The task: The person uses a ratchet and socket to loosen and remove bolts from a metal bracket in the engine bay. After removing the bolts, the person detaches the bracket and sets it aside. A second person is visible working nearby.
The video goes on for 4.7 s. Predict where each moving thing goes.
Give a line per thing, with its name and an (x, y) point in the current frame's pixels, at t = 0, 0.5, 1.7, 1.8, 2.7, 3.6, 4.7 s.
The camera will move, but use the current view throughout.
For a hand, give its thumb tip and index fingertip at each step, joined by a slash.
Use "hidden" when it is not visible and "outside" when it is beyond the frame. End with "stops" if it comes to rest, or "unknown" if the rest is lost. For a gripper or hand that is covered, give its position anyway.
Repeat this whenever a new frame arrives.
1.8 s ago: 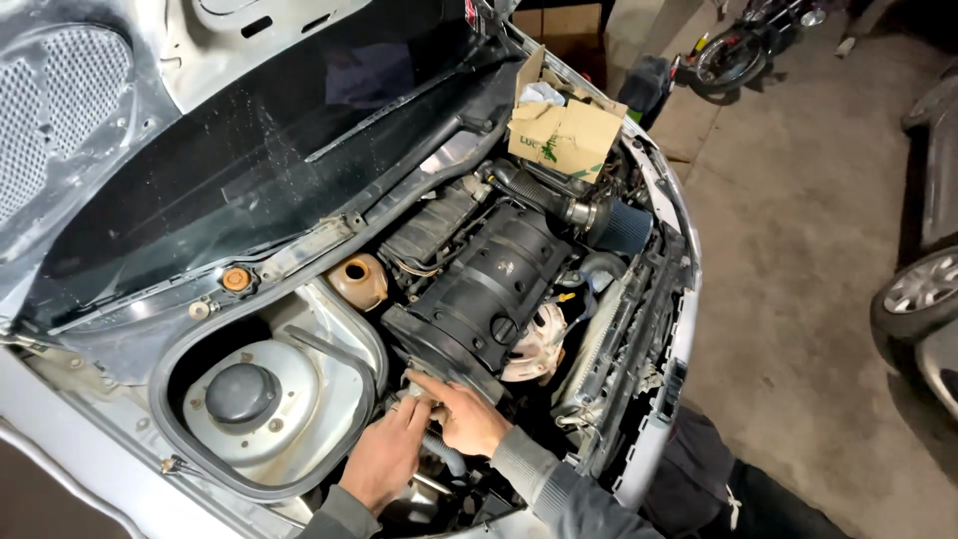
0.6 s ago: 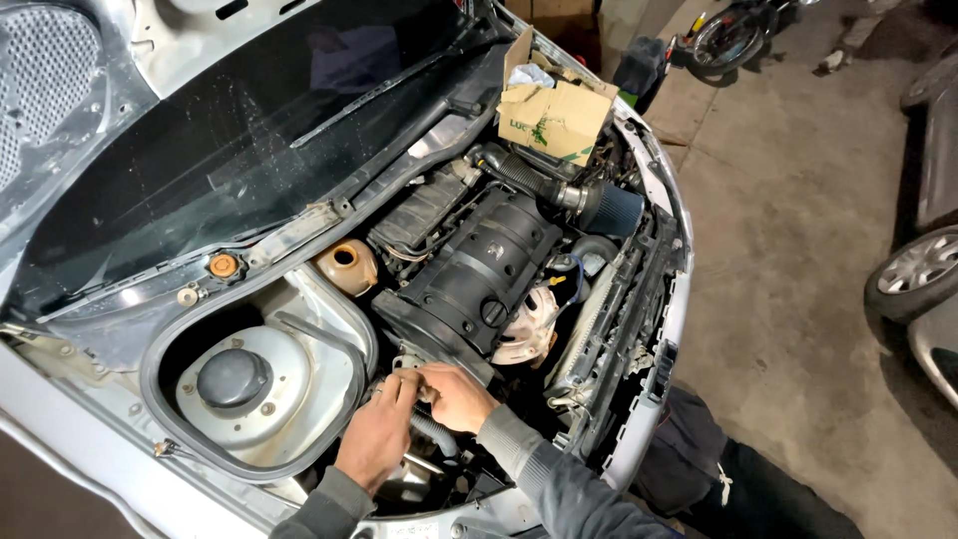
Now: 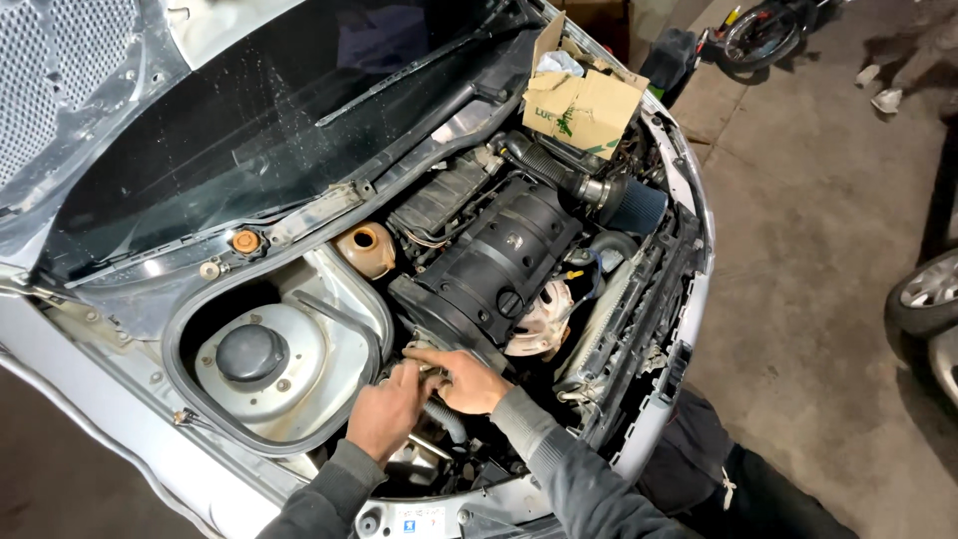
chrome ratchet with socket: (428, 373) (417, 360) (342, 435) (344, 430) (362, 405) (408, 381) (417, 380)
grey corrugated hose: (446, 419) (446, 419) (446, 419) (446, 419) (446, 419) (420, 365) (422, 344)
small metal fastener: hidden hidden (299, 230) (290, 239) (272, 224) (272, 224) hidden
left hand: (431, 382)/(413, 379) (437, 362)/(408, 377) (309, 477)/(342, 494) (310, 477)/(343, 492) (360, 423)/(356, 433) (412, 386)/(397, 390) (422, 382)/(404, 384)
right hand: (446, 380)/(411, 345) (428, 373)/(431, 365) (280, 229)/(276, 224) (279, 235)/(275, 231) (429, 366)/(427, 345) (449, 390)/(450, 378) (431, 386)/(406, 347)

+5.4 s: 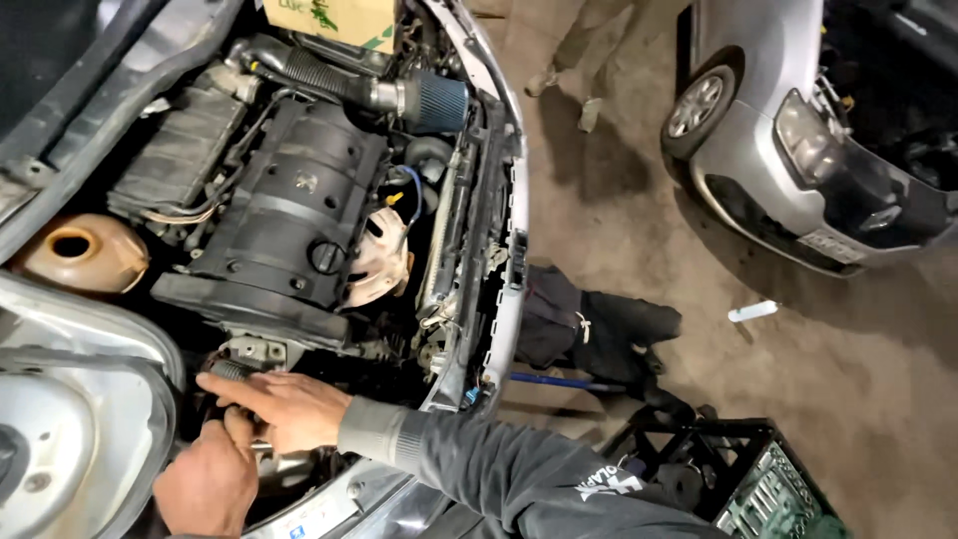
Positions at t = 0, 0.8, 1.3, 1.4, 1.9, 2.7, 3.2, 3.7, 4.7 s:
right hand: (270, 430)/(205, 377) (262, 429)/(207, 381) (264, 429)/(211, 384) (271, 426)/(209, 379) (269, 427)/(214, 385) (258, 418)/(215, 383) (260, 415)/(209, 383) (246, 415)/(215, 390) (240, 420)/(215, 398)

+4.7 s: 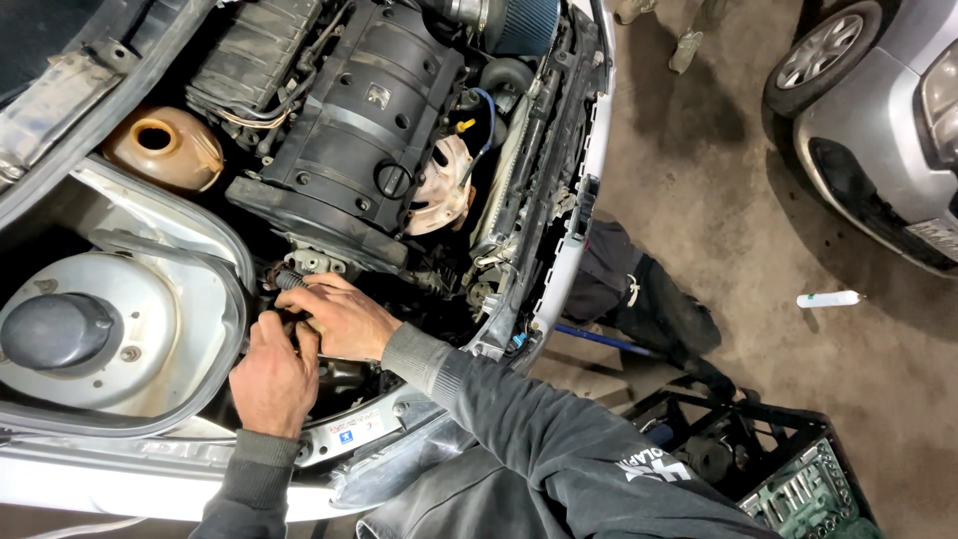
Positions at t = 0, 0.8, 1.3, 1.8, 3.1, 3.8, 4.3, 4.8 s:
grey corrugated hose: (292, 280) (294, 282) (294, 281) (294, 283) (297, 278) (300, 281) (331, 287) (315, 287)
right hand: (300, 328)/(279, 303) (317, 332)/(278, 304) (313, 330)/(280, 304) (308, 328)/(280, 306) (317, 337)/(253, 273) (318, 330)/(271, 285) (365, 313)/(361, 289) (328, 306)/(337, 281)

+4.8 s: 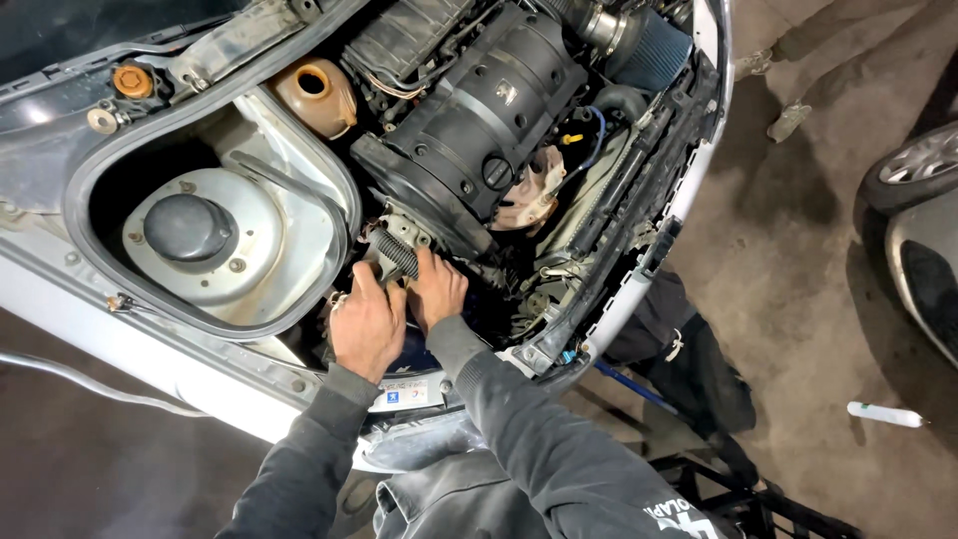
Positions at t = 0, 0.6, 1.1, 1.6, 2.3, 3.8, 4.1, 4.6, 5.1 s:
chrome ratchet with socket: (385, 280) (381, 279) (386, 284) (372, 300) (385, 323) (290, 258) (280, 262) (273, 268) (273, 268)
grey corrugated hose: (400, 256) (392, 259) (405, 250) (408, 266) (412, 277) (411, 274) (411, 274) (402, 253) (396, 263)
left hand: (399, 283)/(375, 276) (387, 278)/(380, 293) (389, 288)/(372, 310) (379, 315)/(366, 332) (390, 347)/(382, 353) (264, 320)/(240, 302) (254, 311)/(234, 286) (392, 297)/(374, 276) (396, 277)/(371, 270)
right hand: (406, 276)/(420, 256) (400, 278)/(413, 258) (416, 275)/(426, 261) (415, 266)/(412, 264) (411, 273)/(418, 284) (406, 221)/(405, 212) (458, 278)/(459, 272) (416, 269)/(419, 266) (412, 280)/(411, 270)

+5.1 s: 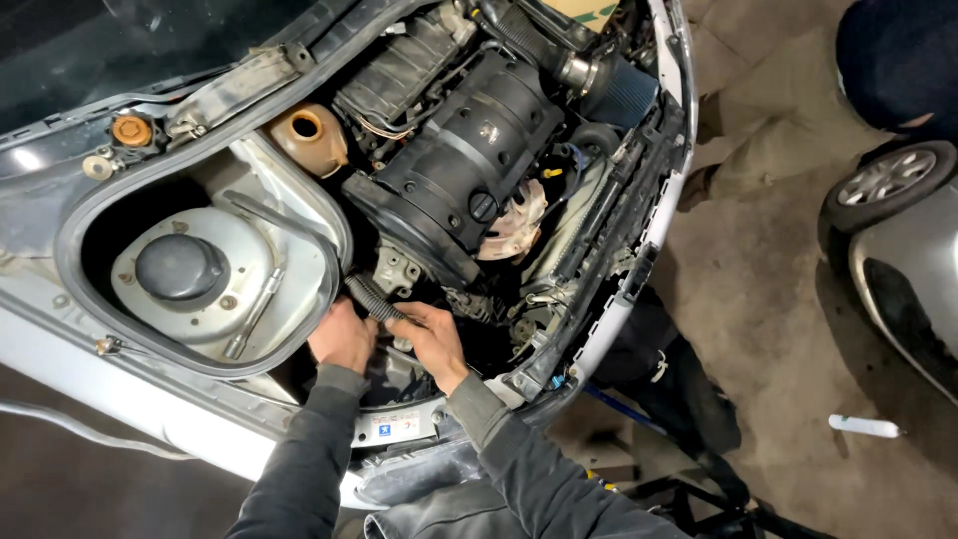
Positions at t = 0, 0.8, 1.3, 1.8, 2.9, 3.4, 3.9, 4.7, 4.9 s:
cast metal engine mount bracket: (394, 279) (413, 281) (467, 272) (457, 288) outside (283, 22) hidden hidden hidden
grey corrugated hose: (377, 305) (393, 312) (393, 310) (394, 309) (394, 309) (394, 309) (394, 309) (360, 306) (358, 302)
left hand: (378, 317)/(353, 311) (392, 320)/(355, 294) (380, 323)/(356, 300) (438, 332)/(409, 268) (263, 23)/outside (252, 31)/outside unknown
right hand: (394, 322)/(392, 310) (425, 291)/(425, 285) (497, 284)/(491, 276) (492, 292)/(482, 304) (535, 383)/(525, 381) (530, 380)/(521, 377) (460, 391)/(472, 350) (413, 395)/(423, 332) (425, 380)/(428, 330)

